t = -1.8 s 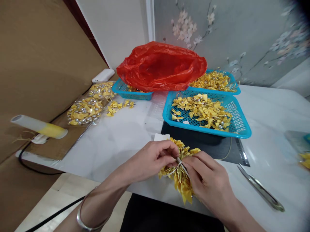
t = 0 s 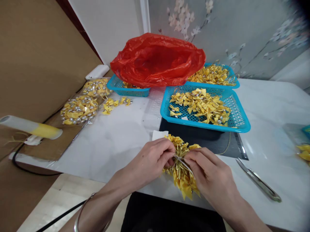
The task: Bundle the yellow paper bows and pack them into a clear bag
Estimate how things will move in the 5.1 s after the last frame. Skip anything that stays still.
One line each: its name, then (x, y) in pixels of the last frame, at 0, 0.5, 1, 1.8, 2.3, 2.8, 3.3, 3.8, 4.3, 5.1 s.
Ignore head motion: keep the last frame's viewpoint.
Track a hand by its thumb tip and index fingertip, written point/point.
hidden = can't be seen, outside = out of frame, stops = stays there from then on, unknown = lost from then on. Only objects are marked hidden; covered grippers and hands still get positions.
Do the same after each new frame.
left hand: (168, 153)/(173, 161) (166, 154)/(170, 162) (163, 152)/(176, 148) (172, 151)/(176, 159) (171, 152)/(174, 163) (154, 142)/(162, 138) (167, 154)/(179, 152) (175, 157)/(185, 158) (177, 160)/(182, 159) (173, 159)/(183, 159)
right hand: (191, 158)/(184, 161) (196, 158)/(191, 166) (200, 158)/(188, 152) (196, 154)/(188, 159) (197, 157)/(193, 163) (206, 155)/(198, 154) (201, 157)/(193, 160) (194, 162)/(188, 172) (193, 170)/(185, 177) (196, 180)/(184, 186)

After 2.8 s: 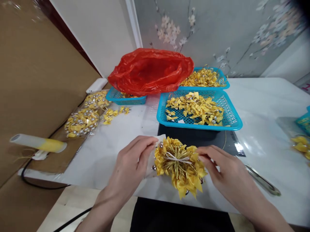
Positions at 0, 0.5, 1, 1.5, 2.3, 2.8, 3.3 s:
left hand: (152, 147)/(159, 143) (164, 157)/(175, 155) (172, 160)/(183, 160) (175, 162)/(180, 161) (172, 162)/(181, 161) (174, 157)/(177, 158) (167, 157)/(170, 164)
right hand: (202, 156)/(194, 155) (197, 158)/(191, 161) (191, 163)/(187, 173) (190, 171)/(183, 179) (194, 180)/(183, 187) (189, 160)/(181, 160) (186, 161)/(184, 171)

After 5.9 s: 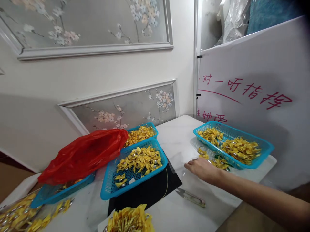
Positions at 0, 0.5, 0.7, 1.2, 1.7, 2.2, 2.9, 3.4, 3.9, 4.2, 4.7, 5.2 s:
clear plastic bag: (190, 165) (180, 152) (175, 141) (139, 194) outside hidden hidden hidden outside outside outside outside
right hand: (188, 172)/(186, 167) (186, 142)/(184, 142) (188, 132)/(185, 135) (154, 157)/(154, 160) (75, 207)/(91, 203) outside outside unknown

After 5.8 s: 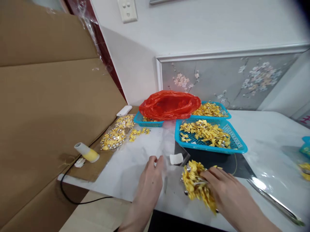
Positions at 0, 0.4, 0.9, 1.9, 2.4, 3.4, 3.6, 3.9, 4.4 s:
bundle of yellow bows with silver bells: (201, 184) (181, 182) (183, 180) (180, 170) (175, 168) (165, 157) (156, 162) (155, 168) (141, 176)
clear plastic bag: (167, 174) (172, 166) (163, 161) (158, 156) (159, 160) (156, 156) (150, 162) (157, 169) (141, 176)
left hand: (153, 170)/(164, 160) (167, 168)/(173, 168) (169, 163)/(176, 166) (172, 172)/(179, 172) (168, 173)/(176, 174) (172, 178)/(181, 172) (166, 171)/(172, 170) (147, 160)/(149, 163) (137, 161)/(137, 165)
right hand: (215, 182)/(201, 179) (197, 180)/(183, 168) (195, 182)/(179, 170) (186, 165)/(180, 165) (182, 168)/(175, 160) (171, 165)/(167, 162) (162, 169)/(158, 165) (180, 162)/(171, 156) (177, 174)/(158, 179)

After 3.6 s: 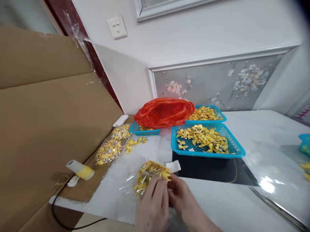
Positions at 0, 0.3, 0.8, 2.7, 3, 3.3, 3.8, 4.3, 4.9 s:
bundle of yellow bows with silver bells: (152, 178) (150, 187) (135, 197) (156, 186) (178, 188) (185, 179) (189, 184) (183, 183) (180, 184)
clear plastic bag: (145, 179) (151, 188) (135, 197) (160, 190) (179, 191) (189, 182) (192, 186) (186, 186) (183, 185)
left hand: (163, 187)/(170, 185) (142, 178)/(144, 180) (130, 180)/(130, 184) unknown
right hand: (158, 186)/(156, 180) (177, 176)/(167, 170) (175, 189)/(155, 197) (177, 155)/(172, 161) (209, 160)/(202, 159) (210, 165)/(206, 164) (204, 158)/(202, 163) (199, 157)/(199, 163) (207, 158)/(205, 160)

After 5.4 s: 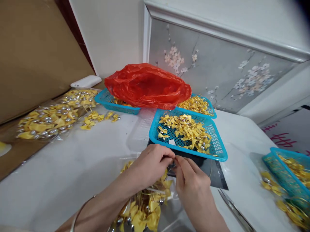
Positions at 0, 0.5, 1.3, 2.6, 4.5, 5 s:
bundle of yellow bows with silver bells: (144, 200) (144, 200) (144, 201) (169, 191) (171, 200) hidden
clear plastic bag: (147, 198) (146, 199) (147, 200) (171, 191) (174, 201) hidden
thin clear adhesive backing strip: hidden hidden (179, 161) (218, 176) hidden hidden
left hand: (171, 159)/(178, 166) (169, 159)/(178, 165) (173, 158)/(177, 167) (175, 142)/(173, 149) (164, 145)/(162, 152) unknown
right hand: (181, 163)/(173, 158) (177, 161)/(173, 158) (183, 164)/(179, 161) outside outside unknown

